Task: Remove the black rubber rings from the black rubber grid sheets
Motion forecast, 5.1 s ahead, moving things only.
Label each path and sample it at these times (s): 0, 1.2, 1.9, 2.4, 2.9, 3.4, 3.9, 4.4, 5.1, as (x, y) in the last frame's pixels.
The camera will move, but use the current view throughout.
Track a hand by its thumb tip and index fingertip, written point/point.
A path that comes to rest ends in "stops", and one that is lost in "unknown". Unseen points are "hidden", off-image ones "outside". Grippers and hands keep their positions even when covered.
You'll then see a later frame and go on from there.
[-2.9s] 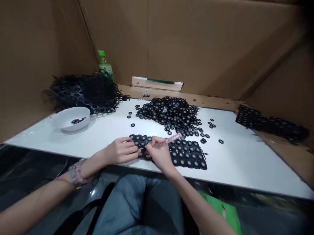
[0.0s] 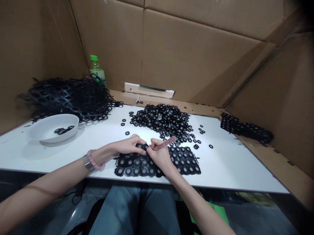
pink patterned pen-shaped tool: (164, 144) (171, 149) (164, 153) (174, 155) (175, 153) (172, 153) (169, 153) (169, 155) (176, 140)
left hand: (147, 154)/(144, 153) (145, 164)/(148, 153) (146, 162)/(148, 151) (143, 185)/(146, 170) (140, 173)/(141, 175) (142, 170)/(139, 173) (142, 170)/(139, 174) (143, 171)/(140, 173) (154, 151)/(146, 152)
right hand: (151, 148)/(156, 152) (153, 154)/(160, 158) (151, 157)/(156, 161) (157, 153)/(165, 158) (159, 152)/(168, 157) (154, 159)/(160, 162) (153, 160)/(159, 163) (153, 162)/(159, 165) (158, 139)/(164, 144)

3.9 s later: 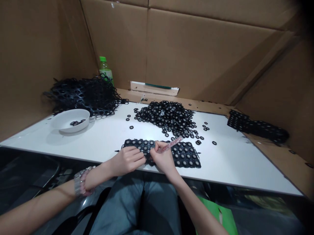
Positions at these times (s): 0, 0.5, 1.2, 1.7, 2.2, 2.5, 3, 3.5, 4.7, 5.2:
pink patterned pen-shaped tool: (169, 146) (168, 147) (176, 133) (172, 134) (176, 133) (178, 135) (173, 136) (173, 138) (178, 143) (174, 142)
left hand: (143, 158)/(140, 162) (143, 159)/(141, 162) (154, 143)/(147, 145) (154, 142)/(148, 144) (156, 143)/(150, 144) (152, 148)/(154, 142) (152, 147)/(156, 142) (152, 146)/(155, 137) (146, 157)/(149, 154) (145, 150)/(146, 155)
right hand: (153, 151)/(158, 154) (153, 152)/(158, 155) (159, 132)/(164, 137) (158, 136)/(163, 139) (161, 135)/(165, 137) (161, 136)/(167, 139) (157, 140)/(163, 142) (158, 140)/(163, 144) (161, 141)/(168, 144) (157, 145)/(163, 148)

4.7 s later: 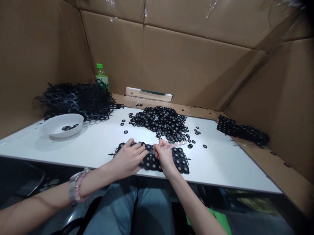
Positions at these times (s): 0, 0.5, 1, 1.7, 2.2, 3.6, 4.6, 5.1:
pink patterned pen-shaped tool: (170, 146) (166, 146) (165, 146) (167, 149) (165, 150) (169, 137) (171, 137) (168, 141)
left hand: (140, 161)/(143, 158) (138, 154)/(139, 159) (137, 154)/(140, 157) (139, 159)/(139, 162) (139, 158)/(136, 162) (150, 146)/(141, 148) (149, 152)/(139, 147) (148, 151)/(144, 150)
right hand: (154, 145)/(161, 148) (151, 149)/(156, 152) (149, 150)/(154, 152) (151, 149)/(157, 153) (149, 153)/(154, 155) (155, 140)/(159, 142) (158, 138)/(163, 141) (155, 144)/(159, 146)

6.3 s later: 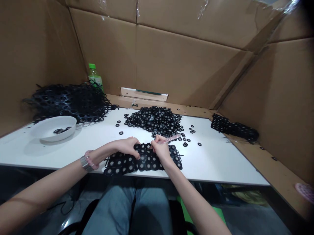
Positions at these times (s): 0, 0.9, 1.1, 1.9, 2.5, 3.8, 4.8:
pink patterned pen-shaped tool: (166, 140) (167, 144) (165, 145) (161, 146) (166, 149) (165, 149) (169, 137)
left hand: (140, 158)/(140, 152) (143, 158)/(137, 154) (143, 158)/(137, 153) (143, 158)/(138, 155) (139, 169)/(139, 168) (139, 162)/(137, 166) (151, 149)/(146, 146)
right hand: (152, 143)/(157, 145) (150, 148)/(156, 152) (150, 148)/(155, 152) (148, 150)/(153, 153) (151, 150)/(158, 153) (149, 153)/(155, 156) (155, 135)/(161, 140)

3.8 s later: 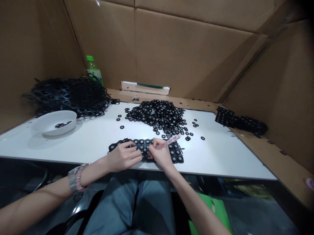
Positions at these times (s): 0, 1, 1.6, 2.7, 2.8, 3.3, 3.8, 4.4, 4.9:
black rubber grid sheet with rings: (145, 151) (144, 153) (143, 153) (143, 153) (143, 153) (143, 154) (140, 155) (140, 156) (138, 157)
pink patterned pen-shaped tool: (166, 143) (171, 130) (167, 132) (168, 135) (168, 135) (164, 137) (170, 140) (166, 143) (173, 143)
left hand: (139, 155)/(137, 159) (151, 143)/(147, 140) (149, 140)/(143, 143) (149, 145)/(140, 145) (148, 145)/(141, 146) (149, 145)/(143, 146) (147, 155)/(144, 149) (147, 155)/(149, 149) (149, 160)/(149, 147)
right hand: (150, 147)/(156, 150) (156, 128)/(162, 134) (154, 135)/(158, 137) (154, 138)/(159, 141) (154, 138)/(159, 141) (153, 139)/(157, 142) (155, 144)/(161, 147) (153, 146)/(158, 149) (157, 143)/(163, 147)

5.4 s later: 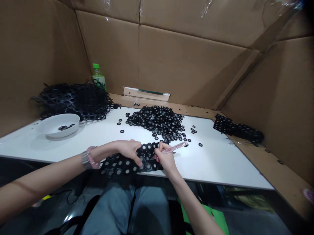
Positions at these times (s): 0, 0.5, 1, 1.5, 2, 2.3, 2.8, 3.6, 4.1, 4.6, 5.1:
black rubber grid sheet with rings: (137, 161) (138, 156) (137, 157) (136, 157) (135, 155) stops
pink patterned pen-shaped tool: (171, 149) (168, 142) (168, 145) (162, 150) (168, 144) (164, 132) (163, 133) (168, 133) (165, 135) (161, 139) (167, 136)
left hand: (143, 165)/(136, 155) (146, 158)/(137, 152) (145, 158)/(137, 151) (143, 157)/(138, 153) (147, 138)/(141, 142) (145, 141)/(141, 144) (144, 140)/(141, 144) (147, 145)/(137, 142) (146, 144)/(141, 146) (146, 144)/(140, 146) (147, 151)/(144, 147)
right hand: (156, 150)/(162, 153) (153, 148)/(158, 149) (151, 149)/(157, 152) (150, 150)/(156, 154) (154, 145)/(161, 147) (153, 130)/(158, 134) (151, 135)/(155, 137) (154, 132)/(159, 136) (152, 137)/(157, 140) (150, 139)/(154, 143) (153, 136)/(159, 140)

